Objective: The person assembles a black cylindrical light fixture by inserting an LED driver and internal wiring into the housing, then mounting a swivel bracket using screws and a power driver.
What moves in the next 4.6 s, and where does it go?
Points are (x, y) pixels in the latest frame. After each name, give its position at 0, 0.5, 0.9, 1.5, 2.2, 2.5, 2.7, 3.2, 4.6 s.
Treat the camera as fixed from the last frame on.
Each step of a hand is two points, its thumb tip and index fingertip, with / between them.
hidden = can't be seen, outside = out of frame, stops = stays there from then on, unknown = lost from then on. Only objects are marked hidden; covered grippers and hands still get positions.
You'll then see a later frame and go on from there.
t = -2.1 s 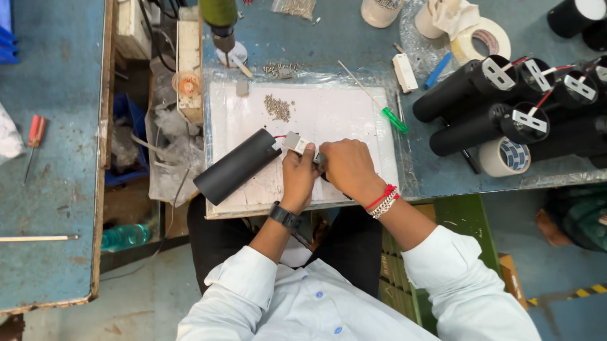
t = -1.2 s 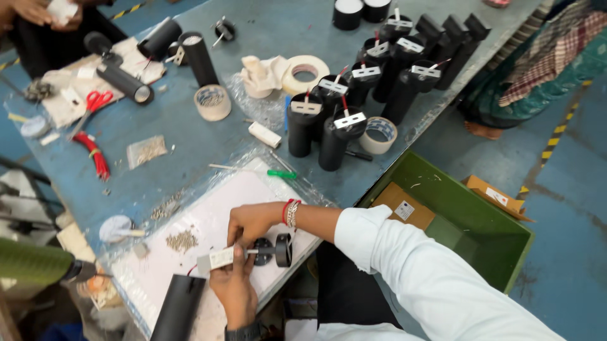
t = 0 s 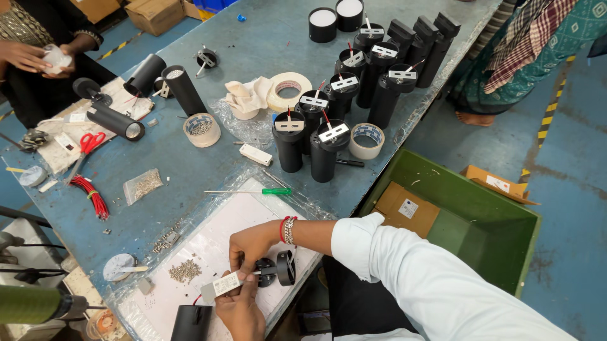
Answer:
left hand: (248, 280)/(230, 273) (245, 274)/(236, 268) (244, 273)/(235, 268) (241, 274)/(233, 268) (238, 273)/(232, 265) (236, 275)/(231, 270) (241, 274)/(233, 269) (245, 274)/(227, 270) (240, 278)/(227, 270)

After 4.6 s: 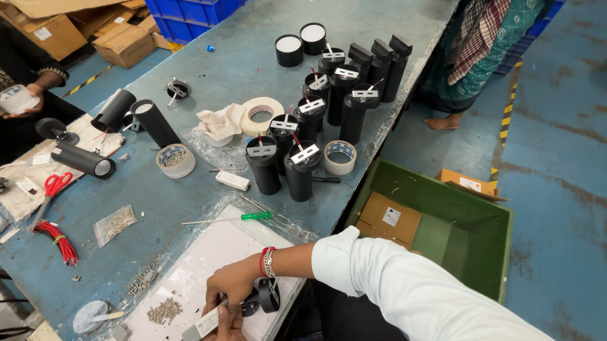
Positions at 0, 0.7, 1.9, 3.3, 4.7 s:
black cylindrical housing: outside outside outside outside (214, 329)
white LED driver with grey ends: (207, 324) (209, 323) (208, 303) (213, 303) (214, 294)
black swivel bracket with vented cap: (261, 297) (261, 297) (249, 289) hidden (230, 232)
left hand: (227, 310)/(212, 303) (220, 307)/(209, 308) (215, 295)/(211, 288) outside/(158, 335) (220, 339)/(184, 327)
right hand: (234, 315)/(213, 316) (229, 309)/(213, 316) (263, 313)/(239, 275) (239, 302)/(220, 282) (229, 299)/(212, 279)

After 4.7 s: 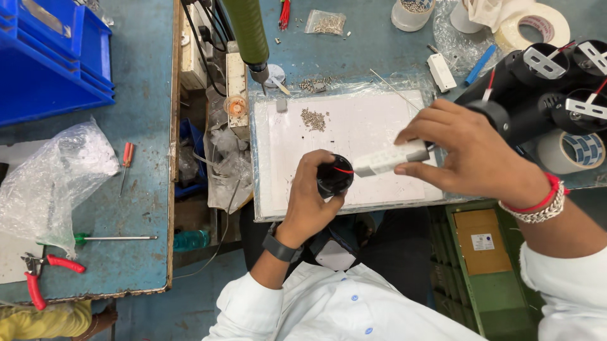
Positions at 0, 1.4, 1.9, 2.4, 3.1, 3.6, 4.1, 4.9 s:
black cylindrical housing: (333, 177) (292, 199) (321, 173) (303, 193) (313, 192) (363, 180) (321, 186) hidden
white LED driver with grey ends: (390, 157) (371, 161) (374, 144) (376, 146) (382, 154) (370, 164) (363, 165) (381, 165)
black swivel bracket with vented cap: (482, 121) hidden (423, 137) hidden hidden (479, 125) (447, 124) hidden
left hand: (341, 189)/(332, 156) (349, 179)/(318, 144) (345, 185)/(322, 169) (355, 189)/(334, 188) (374, 189)/(352, 168) (380, 180)/(357, 150) (369, 169)/(357, 123) (391, 180)/(387, 151)
right hand: (399, 173)/(401, 144) (381, 196)/(361, 148) (379, 158)/(380, 135) (381, 153)/(384, 134) (387, 161)/(398, 145) (376, 173)/(395, 159) (389, 171)/(388, 159) (411, 167)/(377, 154)

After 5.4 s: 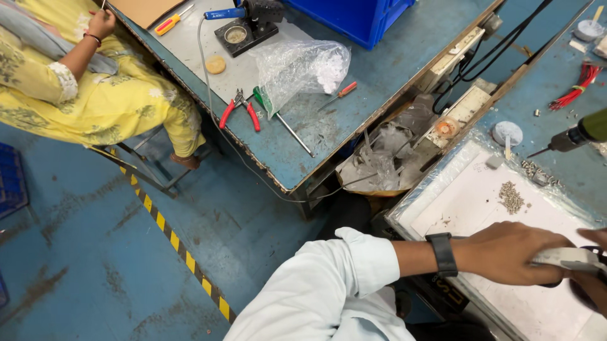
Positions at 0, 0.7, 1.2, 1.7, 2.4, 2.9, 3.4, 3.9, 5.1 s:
black cylindrical housing: hidden (462, 244) (533, 266) (537, 274) (540, 281) (525, 277) (525, 278) (530, 270) (511, 262)
white LED driver with grey ends: (564, 258) (555, 265) (534, 247) (530, 254) (534, 259) (518, 252) (519, 253) (529, 262) (512, 242)
black swivel bracket with vented cap: hidden (583, 292) (582, 295) (599, 296) (605, 309) (585, 302) (586, 303) (585, 308) (546, 285)
left hand: (557, 277)/(569, 248) (542, 281)/(573, 248) (534, 256)/(551, 244) (559, 264)/(569, 261) (564, 271)/(562, 275) (549, 273)/(534, 268) (551, 270)/(536, 266) (538, 273)/(556, 247) (520, 254)/(526, 241)

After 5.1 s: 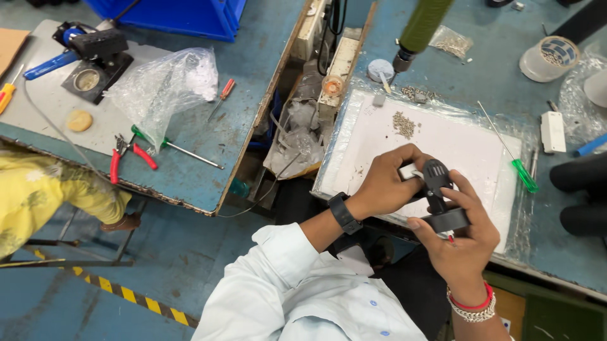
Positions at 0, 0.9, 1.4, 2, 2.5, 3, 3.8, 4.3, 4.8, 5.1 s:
black cylindrical housing: (414, 189) (407, 191) (408, 196) (412, 197) (415, 200) (404, 198) (381, 181) (377, 178) (384, 169) (391, 169)
black swivel bracket with vented cap: (439, 199) (437, 196) (438, 197) (427, 203) (426, 200) (416, 201) (389, 192) (384, 190) (392, 183) (395, 186)
left hand: (418, 180)/(418, 166) (414, 181)/(424, 171) (410, 174)/(442, 163) (417, 171)/(436, 169) (420, 179)/(439, 167) (409, 179)/(424, 175) (387, 166)/(404, 168) (384, 162)/(401, 165) (385, 158)/(399, 156) (401, 169)/(401, 156)
right hand: (412, 217)/(443, 189) (406, 216)/(442, 186) (413, 219)/(440, 188) (406, 223)/(432, 188) (401, 222)/(431, 189) (416, 237)/(434, 198) (428, 151)/(430, 150) (557, 23)/(540, 26) (535, 136)/(534, 134) (507, 172)/(511, 170)

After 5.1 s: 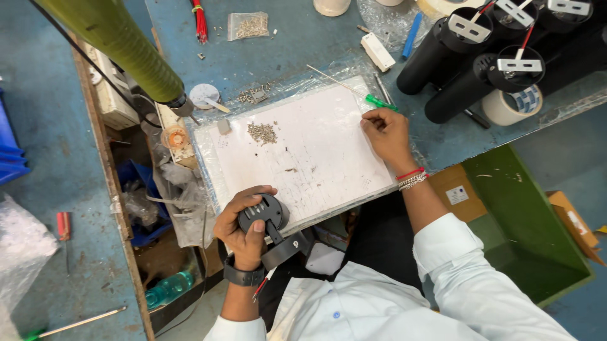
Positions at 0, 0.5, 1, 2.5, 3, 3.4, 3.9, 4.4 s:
black cylindrical housing: (258, 221) (262, 228) (265, 230) (267, 229) (260, 236) (266, 233) (267, 231) (264, 225)
left hand: (263, 218)/(261, 197) (258, 220)/(259, 195) (259, 221)/(261, 195) (262, 223)/(264, 194) (252, 229)/(255, 199) (261, 224)/(264, 201) (259, 224)/(262, 199) (257, 219)/(261, 189)
right hand: (362, 121)/(364, 117) (364, 121)/(366, 117) (363, 124)/(364, 121) (366, 127)/(367, 122) (362, 127)/(363, 122) (362, 130)/(362, 126) (365, 127)/(366, 124) (304, 26)/(281, 37)

